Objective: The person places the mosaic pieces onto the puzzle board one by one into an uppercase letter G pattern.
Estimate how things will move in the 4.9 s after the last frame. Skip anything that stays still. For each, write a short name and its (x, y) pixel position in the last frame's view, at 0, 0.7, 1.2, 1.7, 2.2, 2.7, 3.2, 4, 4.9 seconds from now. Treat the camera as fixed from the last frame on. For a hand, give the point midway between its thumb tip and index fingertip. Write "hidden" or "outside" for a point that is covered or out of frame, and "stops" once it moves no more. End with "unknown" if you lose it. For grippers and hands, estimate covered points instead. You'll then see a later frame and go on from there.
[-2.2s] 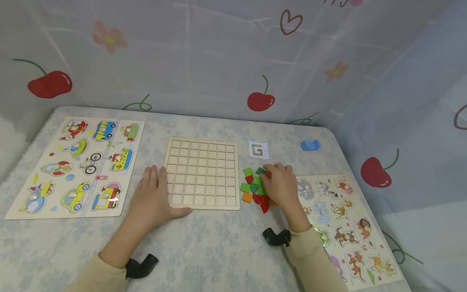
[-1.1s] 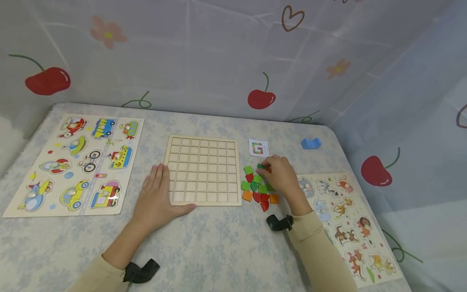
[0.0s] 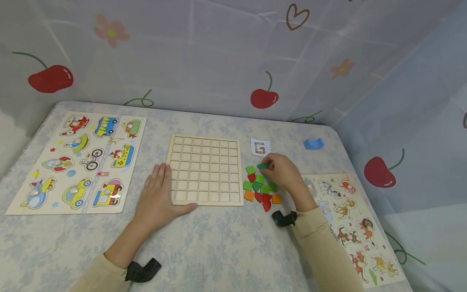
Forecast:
dark green quarter-circle tile: (262, 166) (262, 166) (239, 150) (226, 150) stops
orange square tile: hidden hidden hidden (272, 173) (272, 173) (272, 173) (271, 173) (271, 172) (230, 151)
right hand: (263, 168) (263, 167) (241, 154) (227, 152) (226, 152) (225, 152) (252, 153) (272, 173) (231, 151)

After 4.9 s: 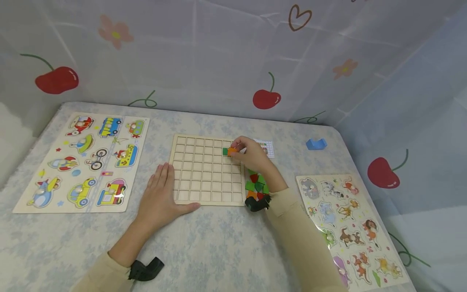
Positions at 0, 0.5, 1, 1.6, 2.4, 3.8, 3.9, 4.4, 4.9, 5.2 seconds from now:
orange square tile: (232, 151) (218, 150) stops
right hand: (233, 151) (219, 150) (217, 151) (240, 152) (254, 171) (255, 164) (255, 164) (253, 161) (231, 153) (220, 150)

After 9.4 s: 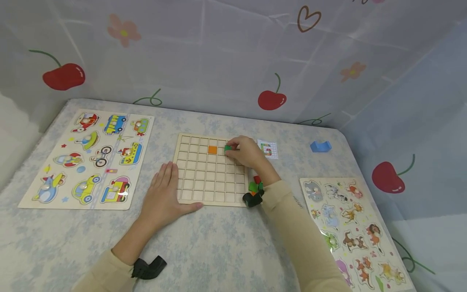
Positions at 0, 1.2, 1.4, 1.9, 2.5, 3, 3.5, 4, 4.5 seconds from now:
light green square tile: hidden hidden (255, 166) (256, 164) (257, 165) (257, 165) (253, 159) (218, 151) (204, 148)
right hand: (227, 150) (234, 146) (245, 149) (254, 164) (257, 167) (256, 167) (252, 161) (220, 155) (210, 152)

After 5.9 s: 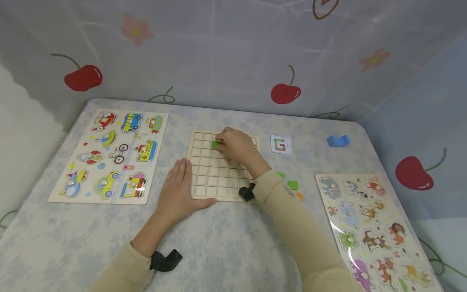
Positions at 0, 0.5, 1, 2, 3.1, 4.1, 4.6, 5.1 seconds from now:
dark green quarter-circle tile: (275, 185) (275, 185) (275, 185) (276, 185) (278, 184) (275, 171) (277, 172) (272, 171)
right hand: (217, 145) (243, 135) (272, 164) (278, 186) (278, 189) (273, 177) (275, 177) (272, 173)

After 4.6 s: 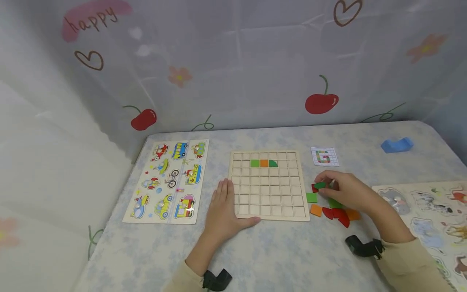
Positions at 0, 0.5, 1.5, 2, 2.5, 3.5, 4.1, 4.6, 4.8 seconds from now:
dark green quarter-circle tile: (320, 185) (315, 184) (270, 169) (256, 163) (246, 164) stops
right hand: (320, 190) (315, 187) (270, 170) (254, 164) (246, 165) (247, 163) (284, 168) (320, 187) (324, 192)

